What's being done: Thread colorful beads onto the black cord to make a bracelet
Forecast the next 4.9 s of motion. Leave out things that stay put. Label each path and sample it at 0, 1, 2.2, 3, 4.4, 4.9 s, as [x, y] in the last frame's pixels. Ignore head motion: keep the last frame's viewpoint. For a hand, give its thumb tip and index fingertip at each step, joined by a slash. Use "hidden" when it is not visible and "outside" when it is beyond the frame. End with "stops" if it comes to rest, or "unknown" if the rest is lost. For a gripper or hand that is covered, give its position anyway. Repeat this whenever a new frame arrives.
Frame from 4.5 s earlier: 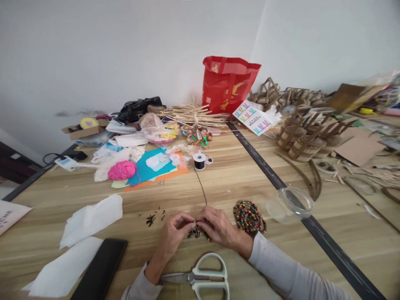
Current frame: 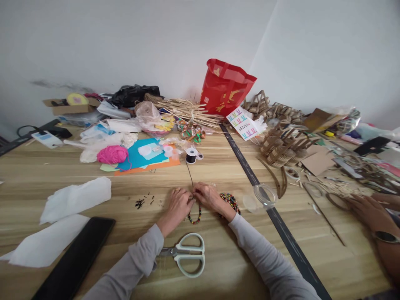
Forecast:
black cord strung with colorful beads: [195, 217] [195, 217] [196, 209] [195, 211] [194, 219] [189, 224]
white spool of black cord: [191, 156] [191, 156] [191, 156] [191, 156] [195, 158] [198, 161]
white-handled scissors: [180, 253] [180, 253] [180, 253] [177, 261] [178, 258] [178, 258]
left hand: [193, 200]/[192, 200] [191, 200]/[193, 202] [193, 229]/[195, 231] [189, 232]/[191, 234] [186, 231]/[187, 236] [187, 211]/[187, 215]
right hand: [195, 193]/[194, 195] [198, 196]/[194, 197] [201, 195]/[198, 196] [201, 195]/[199, 197] [199, 209]/[199, 213] [200, 223]/[196, 224]

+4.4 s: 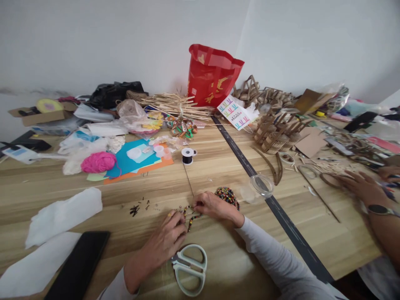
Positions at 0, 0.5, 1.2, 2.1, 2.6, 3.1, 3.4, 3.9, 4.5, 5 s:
black cord strung with colorful beads: [192, 219] [187, 226] [185, 224] [174, 228] [179, 226] [182, 222] [184, 221] [176, 228] [178, 227] [183, 224]
left hand: [185, 234]/[186, 238] [184, 213]/[184, 217] [173, 235]/[175, 240] [159, 233]/[164, 238] [174, 224]/[174, 229] [181, 226]/[181, 226] [179, 223]/[179, 226] [142, 214]/[149, 209] [172, 219]/[177, 207] [179, 230]/[179, 234]
right hand: [197, 209]/[197, 212] [198, 222]/[195, 225] [201, 212]/[199, 214] [191, 219]/[191, 220] [190, 216]/[191, 219] [190, 215]/[192, 216] [190, 214]/[192, 216] [191, 212]/[193, 215] stops

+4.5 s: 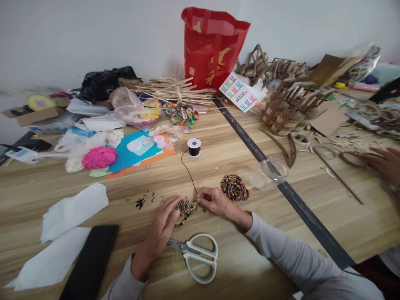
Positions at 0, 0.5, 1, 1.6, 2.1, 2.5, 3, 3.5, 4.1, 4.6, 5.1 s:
black cord strung with colorful beads: [185, 217] [189, 215] [190, 214] [190, 214] [191, 210] [191, 210] [191, 211] [191, 213] [190, 217] stops
left hand: [178, 210]/[183, 198] [185, 220]/[187, 225] [183, 222]/[185, 226] [183, 222]/[192, 219] [184, 221]/[198, 215] [183, 221]/[196, 216] [183, 221]/[196, 215] [181, 222]/[195, 214] [177, 222]/[193, 216] [177, 222]/[193, 218] [174, 223]/[189, 223]

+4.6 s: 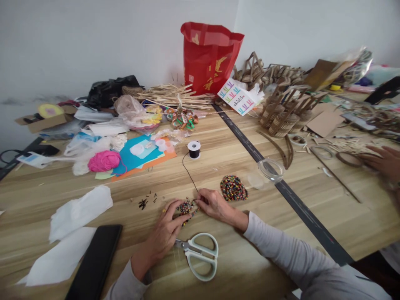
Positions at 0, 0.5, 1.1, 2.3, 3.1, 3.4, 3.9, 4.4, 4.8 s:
left hand: [178, 221]/[193, 217] [175, 222]/[190, 221] [173, 223]/[187, 224] [179, 225]/[183, 227] [176, 226]/[182, 228] [175, 226]/[182, 228] [172, 225]/[179, 226] [171, 224]/[178, 227] [169, 221]/[174, 225]

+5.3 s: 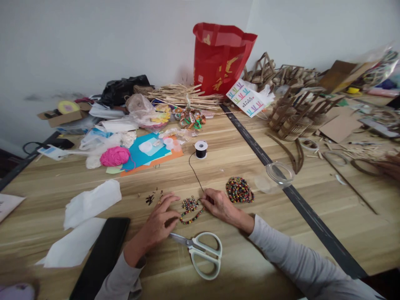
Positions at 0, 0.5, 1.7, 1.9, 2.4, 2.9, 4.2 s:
left hand: [175, 216]/[181, 221] [178, 215]/[183, 217] [181, 215]/[188, 215] [181, 215]/[187, 216] [185, 215]/[192, 214] [185, 214]/[193, 214] [191, 215]/[198, 211]

